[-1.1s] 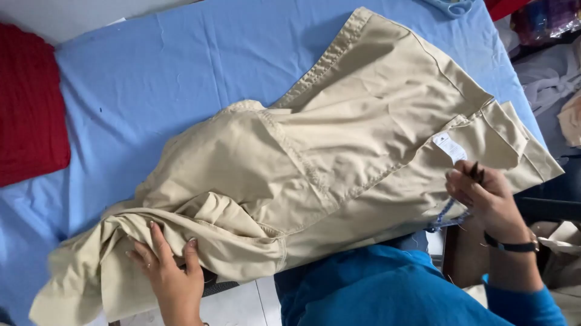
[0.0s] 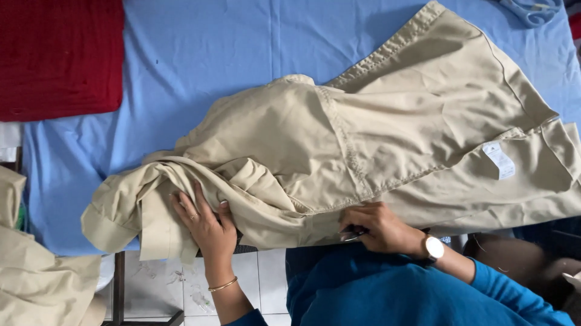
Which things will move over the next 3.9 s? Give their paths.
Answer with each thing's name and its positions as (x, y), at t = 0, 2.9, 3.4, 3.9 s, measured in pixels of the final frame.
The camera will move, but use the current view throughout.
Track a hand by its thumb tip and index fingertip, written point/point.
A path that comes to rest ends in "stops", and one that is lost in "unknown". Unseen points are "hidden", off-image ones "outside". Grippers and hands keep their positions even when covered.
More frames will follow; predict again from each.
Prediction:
beige long-sleeved shirt: (345, 154) hidden (345, 139) (353, 136)

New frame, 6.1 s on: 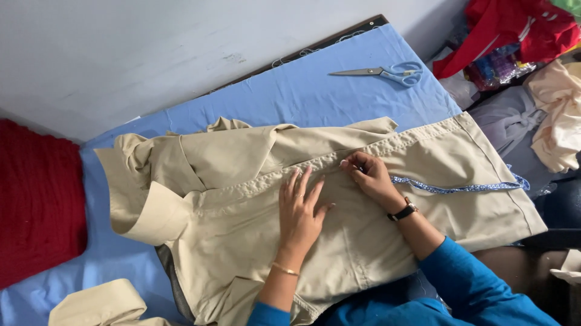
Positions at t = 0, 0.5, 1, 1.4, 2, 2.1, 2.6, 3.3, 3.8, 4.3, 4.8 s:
dark thread snips with blue patterned lanyard: (358, 168) (342, 181) (343, 181) (340, 180) (348, 172) (350, 172) (354, 171) (349, 173) (317, 183) (240, 196) (237, 203)
left hand: (333, 203)/(321, 177) (345, 206)/(315, 165) (344, 207)/(315, 164) (345, 207)/(315, 164) (328, 182)/(325, 183) (325, 182)/(322, 185) (310, 195)/(315, 203) (232, 240)/(204, 230) (212, 212)/(213, 213) (203, 216)/(206, 215) (221, 209)/(209, 210)
right hand: (343, 166)/(343, 164) (338, 188)/(337, 174) (341, 188)/(335, 175) (336, 185)/(333, 172) (340, 179)/(338, 162) (340, 179)/(339, 163) (342, 177)/(341, 162) (341, 182)/(344, 168) (308, 194)/(304, 176) (234, 205)/(231, 190) (236, 211)/(233, 199)

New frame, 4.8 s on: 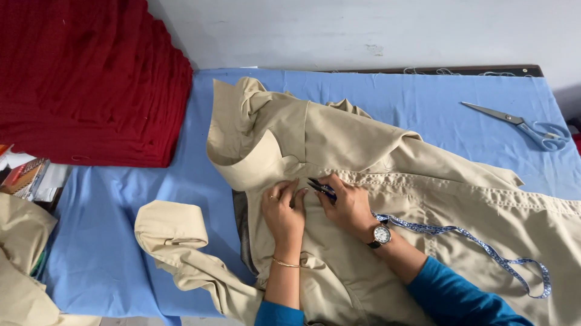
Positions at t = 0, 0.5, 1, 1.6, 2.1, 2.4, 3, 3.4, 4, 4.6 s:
left hand: (306, 187)/(296, 183) (300, 187)/(294, 193) (302, 188)/(295, 195) (303, 189)/(296, 195) (305, 189)/(296, 196) (305, 189)/(297, 194) (303, 185)/(301, 185) (300, 188)/(298, 190) (296, 189)/(295, 190) (293, 195)/(299, 194)

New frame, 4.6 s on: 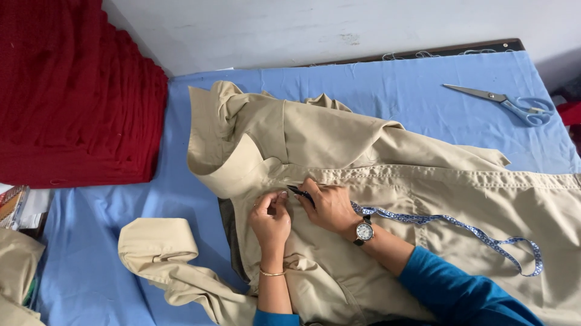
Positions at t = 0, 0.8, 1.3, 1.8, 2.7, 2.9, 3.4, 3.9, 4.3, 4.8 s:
dark thread snips with blue patterned lanyard: (301, 193) (321, 167) (321, 164) (320, 165) (319, 168) (320, 167) (320, 167) (311, 172) (290, 173) (288, 173)
right hand: (300, 197)/(304, 190) (318, 167)/(322, 162) (318, 168)/(322, 162) (317, 169)/(321, 162) (316, 171)/(319, 163) (316, 171)/(319, 163) (316, 171)/(319, 163) (300, 177)/(299, 160) (290, 178)/(293, 169) (291, 178)/(294, 169)

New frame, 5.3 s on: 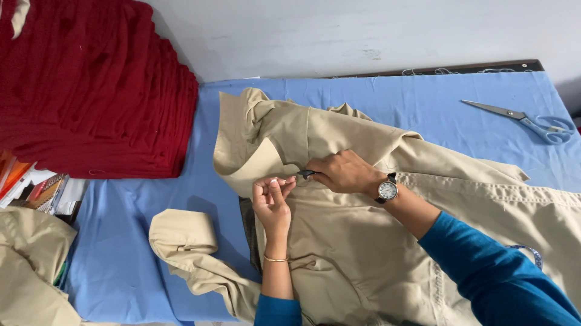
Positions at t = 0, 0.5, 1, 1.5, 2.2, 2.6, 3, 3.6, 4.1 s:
dark thread snips with blue patterned lanyard: (309, 173) (328, 159) (328, 154) (328, 152) (302, 245) (313, 281) (309, 265) (281, 279) (287, 267)
left hand: (272, 182)/(275, 181) (194, 228)/(204, 234) (221, 269)/(217, 265) (265, 199)/(259, 184) (276, 262)/(274, 258) (261, 279)/(261, 280) (255, 286)/(262, 285) (259, 292)/(267, 291) (242, 302)/(250, 301)
right hand: (310, 177)/(319, 172) (318, 165)/(332, 165) (318, 153)/(332, 163) (320, 157)/(323, 163) (296, 248)/(287, 235) (310, 286)/(294, 272) (299, 279)/(299, 273) (284, 286)/(287, 273) (286, 273)/(284, 260)

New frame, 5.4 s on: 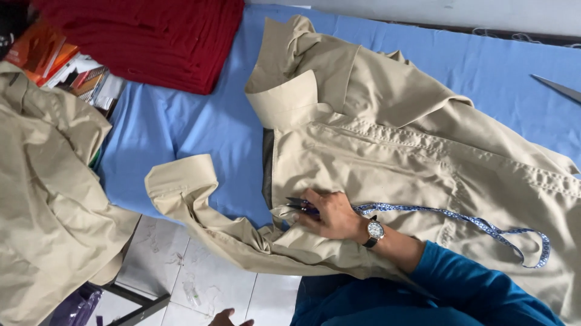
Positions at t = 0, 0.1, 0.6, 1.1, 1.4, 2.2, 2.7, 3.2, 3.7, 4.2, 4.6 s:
dark thread snips with blue patterned lanyard: (304, 206) (304, 212) (306, 209) (309, 207) (310, 214) (380, 149) (358, 119) (355, 127) (343, 119) (346, 114) (351, 119)
left hand: (248, 315)/(234, 311) (240, 287)/(234, 284) (250, 238)/(246, 236) (156, 284)/(157, 280) (180, 256)/(156, 249) (319, 125)/(319, 128) (325, 133)/(318, 118) (316, 126)/(316, 127) (324, 131)/(319, 123) (328, 119)/(322, 121) (324, 119)/(320, 123)
right hand: (296, 216)/(297, 194) (295, 221)/(301, 203) (300, 218)/(305, 202) (300, 215)/(307, 201) (300, 220)/(312, 214) (368, 144)/(367, 150) (344, 123)/(342, 122) (346, 124)/(342, 117) (339, 121)/(335, 115) (339, 118)/(336, 112) (340, 125)/(341, 113)

